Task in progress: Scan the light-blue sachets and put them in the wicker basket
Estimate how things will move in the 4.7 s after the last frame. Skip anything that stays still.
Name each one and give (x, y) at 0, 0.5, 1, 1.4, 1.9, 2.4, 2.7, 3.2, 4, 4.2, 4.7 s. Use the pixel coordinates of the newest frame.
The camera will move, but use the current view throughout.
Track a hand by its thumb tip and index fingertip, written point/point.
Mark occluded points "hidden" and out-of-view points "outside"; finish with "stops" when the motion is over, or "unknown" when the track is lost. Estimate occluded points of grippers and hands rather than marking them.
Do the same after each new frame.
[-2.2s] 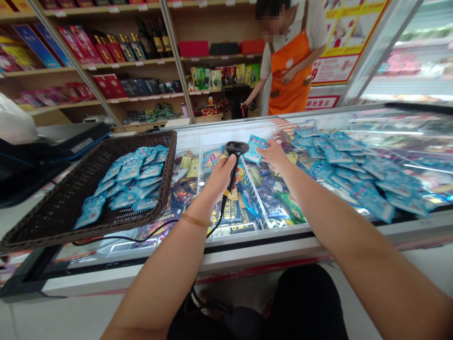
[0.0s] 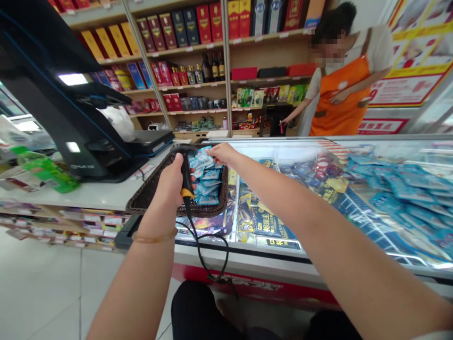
black handheld barcode scanner: (185, 166) (212, 166) (277, 169) (276, 174) (278, 178) (283, 176) (297, 180) (303, 183) (305, 184) (303, 181) (231, 158)
light-blue sachet: hidden hidden hidden hidden (312, 170) (303, 172) (319, 163) (314, 162) (313, 161) (314, 161) hidden
left hand: (181, 153)/(190, 163) (209, 152)/(217, 163) (277, 156)/(277, 169) (281, 163)/(277, 177) (279, 167)/(279, 180) (287, 168)/(283, 181) (304, 175)/(295, 186) (309, 182)/(300, 189) (311, 183)/(302, 191) (310, 179)/(300, 188) (232, 143)/(236, 158)
right hand: (199, 154)/(210, 156) (240, 157)/(243, 157) (326, 171)/(330, 168) (339, 173)/(349, 176) (311, 171)/(317, 178) (304, 175)/(307, 169) (316, 161)/(323, 162) (314, 161)/(313, 163) stops

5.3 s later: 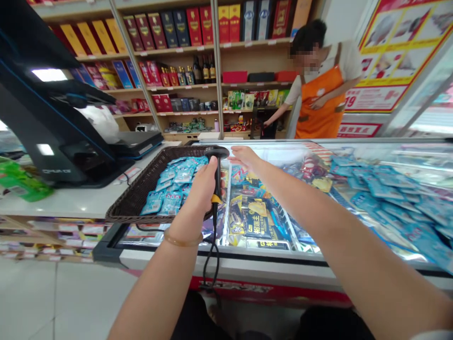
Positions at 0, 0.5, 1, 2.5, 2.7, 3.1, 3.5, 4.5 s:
black handheld barcode scanner: (217, 167) (272, 172) (270, 177) (285, 179) (290, 181) (296, 183) (297, 184) (209, 165)
left hand: (218, 154)/(222, 168) (273, 162)/(272, 175) (272, 169)/(270, 181) (290, 174)/(284, 186) (296, 178)/(288, 188) (301, 183)/(293, 192) (301, 184)/(294, 192) (207, 152)/(216, 162)
right hand: (231, 154)/(231, 148) (315, 170)/(313, 167) (317, 172)/(330, 171) (311, 162)/(309, 160) unknown

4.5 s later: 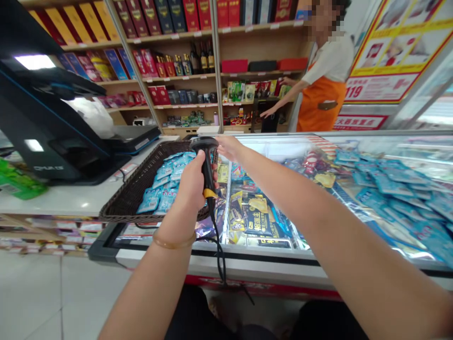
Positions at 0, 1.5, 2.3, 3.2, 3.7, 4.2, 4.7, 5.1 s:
black handheld barcode scanner: (206, 161) (274, 175) (277, 177) (293, 180) (296, 181) (292, 177) (215, 161) (207, 165)
light-blue sachet: hidden hidden (313, 179) (306, 160) (305, 156) (303, 158) (229, 141) hidden
left hand: (204, 147)/(213, 158) (279, 166)/(274, 176) (282, 169)/(277, 179) (299, 178)/(291, 189) (303, 181)/(294, 190) (298, 175)/(290, 186) (213, 149)/(221, 161) (206, 153)/(214, 165)
right hand: (211, 138)/(214, 137) (325, 179)/(331, 173) (311, 183)/(319, 171) (305, 154)/(303, 155) (305, 151)/(308, 156) (303, 154)/(307, 155) (229, 138)/(232, 137) (225, 145)/(226, 140)

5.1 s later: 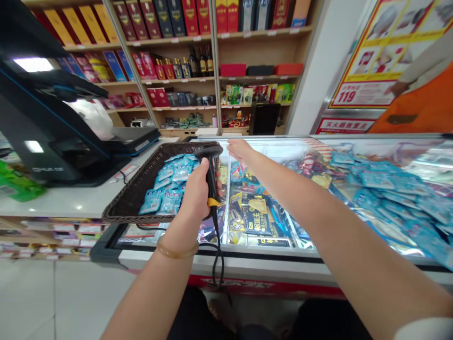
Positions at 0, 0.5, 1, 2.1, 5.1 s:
black handheld barcode scanner: (210, 167) (278, 167) (279, 177) (292, 180) (258, 177)
left hand: (210, 156)/(217, 167) (281, 158)/(278, 170) (287, 172)/(278, 180) (297, 176)/(291, 185) (261, 169)/(259, 180)
right hand: (226, 148)/(226, 143) (309, 164)/(306, 160) (365, 177)/(377, 164) (302, 155)/(303, 160) (340, 185)/(354, 187)

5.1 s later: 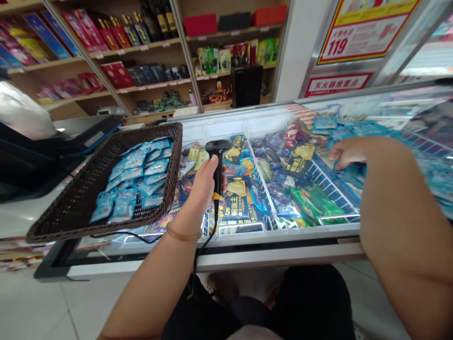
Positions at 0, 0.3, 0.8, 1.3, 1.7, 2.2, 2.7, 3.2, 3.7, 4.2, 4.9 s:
black handheld barcode scanner: (218, 162) (222, 162) (223, 164) (224, 162) (224, 158) (235, 162) (236, 163) (237, 164) (166, 155) (131, 163) (216, 156)
light-blue sachet: hidden (311, 156) (263, 151) (263, 143) (255, 136) (253, 136) (252, 135) (252, 135) (207, 129) hidden hidden
left hand: (218, 152)/(221, 165) (223, 153)/(224, 165) (225, 155)/(225, 166) (228, 156)/(228, 168) (226, 154)/(227, 167) (235, 162)/(236, 172) (237, 164)/(238, 173) (239, 165)/(238, 174) (163, 142)/(174, 155) (120, 150)/(141, 162) (218, 149)/(219, 162)
right hand: (320, 156)/(333, 156) (313, 145)/(309, 141) (268, 152)/(266, 148) (259, 142)/(263, 140) (250, 132)/(255, 138) (252, 129)/(258, 138) (253, 128)/(258, 138) (252, 128)/(257, 138) (206, 121)/(212, 127) (178, 125)/(179, 127) unknown

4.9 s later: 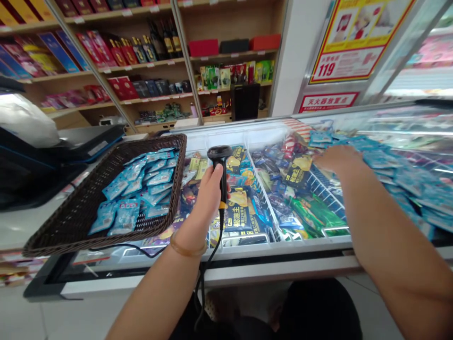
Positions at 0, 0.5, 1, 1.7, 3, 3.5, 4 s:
black handheld barcode scanner: (221, 167) (220, 170) (223, 170) (232, 171) (252, 176) (229, 167) (134, 175)
light-blue sachet: hidden hidden (266, 172) (276, 152) (265, 145) (256, 149) hidden
left hand: (224, 161)/(223, 173) (224, 163)/(224, 176) (226, 165)/(225, 174) (236, 168)/(234, 176) (259, 181)/(253, 187) (232, 163)/(231, 175) (125, 161)/(144, 171)

